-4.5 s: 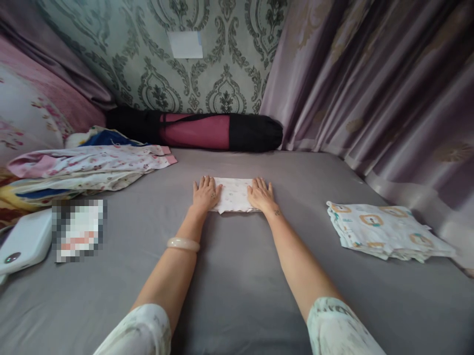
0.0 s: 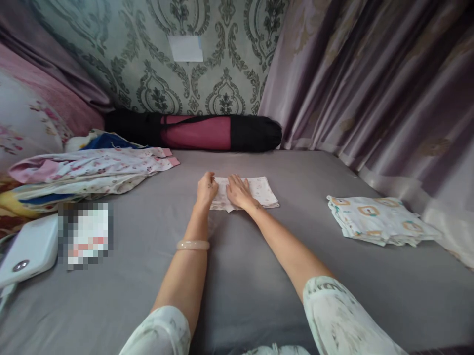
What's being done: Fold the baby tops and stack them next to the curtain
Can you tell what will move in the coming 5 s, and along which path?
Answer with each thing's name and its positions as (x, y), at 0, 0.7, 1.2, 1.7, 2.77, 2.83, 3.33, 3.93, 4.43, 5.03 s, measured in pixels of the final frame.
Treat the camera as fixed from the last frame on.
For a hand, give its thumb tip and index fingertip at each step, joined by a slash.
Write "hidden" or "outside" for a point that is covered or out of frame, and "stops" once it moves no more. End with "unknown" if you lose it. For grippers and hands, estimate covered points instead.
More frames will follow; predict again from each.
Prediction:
folded white baby top with faint print: (238, 192) (238, 192) (238, 192) (238, 192) (238, 192) (238, 192) (238, 192) (237, 193) (235, 195) (282, 193)
left hand: (212, 180)/(215, 174) (234, 189)/(233, 182) (235, 188)/(232, 181) (237, 188)/(232, 182) (239, 192)/(236, 185) (236, 191)/(233, 185) (205, 187)/(199, 190) (214, 189)/(209, 189) (213, 187)/(206, 186) (259, 178)/(255, 178)
right hand: (228, 186)/(227, 176) (239, 189)/(238, 181) (252, 186)/(252, 178) (251, 186)/(252, 178) (245, 191)/(242, 182) (250, 188)/(247, 180) (270, 188)/(271, 192) (263, 191)/(264, 191) (264, 191)/(264, 191) (309, 184)/(314, 188)

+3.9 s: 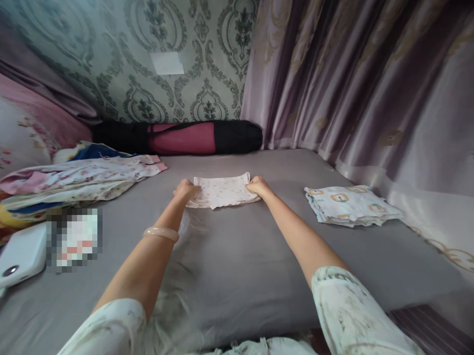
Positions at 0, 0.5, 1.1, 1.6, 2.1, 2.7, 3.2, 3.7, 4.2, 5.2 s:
folded white baby top with faint print: (221, 191) (220, 193) (260, 186) (323, 192) (366, 198) (369, 201) (362, 201) (366, 201) stops
left hand: (200, 190)/(196, 190) (199, 187)/(192, 187) (237, 175)/(234, 175) (295, 180)/(289, 182) (328, 187)/(324, 191) (331, 193)/(326, 197) (321, 198)/(316, 202) (329, 194)/(321, 189) (351, 218)/(342, 200) (329, 232)/(330, 215)
right hand: (247, 188)/(248, 188) (247, 188)/(248, 188) (285, 178)/(289, 180) (347, 180)/(356, 182) (386, 185)/(397, 185) (394, 193)/(400, 187) (390, 197)/(386, 193) (380, 190)/(375, 190) (361, 191)/(357, 188) (338, 195)/(334, 188)

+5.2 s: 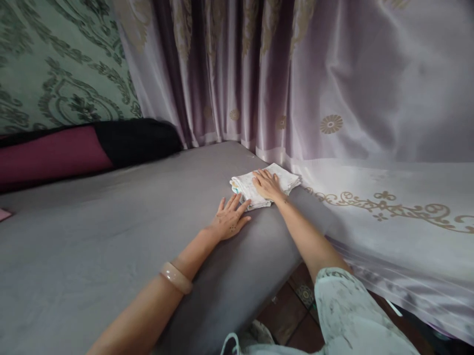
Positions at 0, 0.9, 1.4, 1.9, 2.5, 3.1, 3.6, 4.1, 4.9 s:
pink-trimmed baby top with heart print: (4, 214) (4, 214) (4, 214) (4, 214) (4, 214) (4, 214) (4, 214) hidden outside
left hand: (249, 217)/(250, 201) (139, 225)/(143, 215) (108, 230)/(109, 220) (102, 229)/(107, 216) (99, 228)/(109, 216) outside unknown
right hand: (254, 179)/(252, 173) (232, 190)/(228, 183) (230, 189)/(226, 181) (167, 205)/(166, 199) (124, 224)/(123, 223) (122, 226)/(121, 226) (121, 226)/(121, 227) (121, 227)/(121, 227) (120, 228)/(117, 230)

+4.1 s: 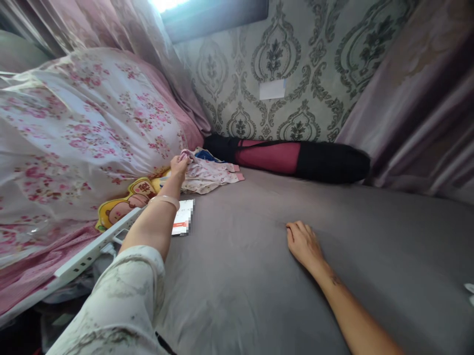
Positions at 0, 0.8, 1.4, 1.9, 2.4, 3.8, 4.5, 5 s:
pink-trimmed baby top with heart print: (209, 170) (256, 184) (294, 209) (301, 218) (331, 229) (335, 245) (338, 242) (338, 236)
left hand: (192, 155)/(186, 158) (251, 168)/(247, 168) (298, 193)/(302, 193) (305, 205)/(298, 206) (314, 204)/(297, 214) (312, 208)/(312, 228) (311, 212)/(305, 213) (288, 197)/(284, 195)
right hand: (290, 230)/(285, 228) (290, 231)/(285, 229) (311, 218)/(308, 215) (361, 209)/(352, 205) (448, 209)/(420, 210) (368, 231)/(369, 238) (370, 228)/(377, 240) (426, 248)/(416, 248)

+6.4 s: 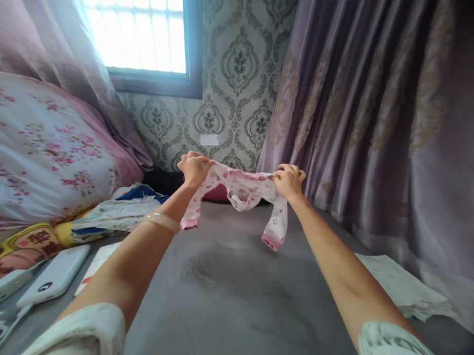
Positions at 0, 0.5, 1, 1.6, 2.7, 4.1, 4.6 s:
pink-trimmed baby top with heart print: (241, 188) (238, 201) (239, 206) (235, 279) (228, 271) (229, 260) (229, 260)
left hand: (214, 163)/(212, 165) (213, 166)/(213, 167) (208, 170)/(208, 172) (202, 199)/(199, 203) (209, 220)/(208, 223) (222, 218)/(220, 219) (237, 221)/(238, 222)
right hand: (275, 171)/(274, 174) (273, 170)/(275, 173) (272, 180)/(277, 185) (270, 203)/(275, 209) (254, 224)/(257, 225) (242, 220)/(243, 220) (283, 241)/(286, 247)

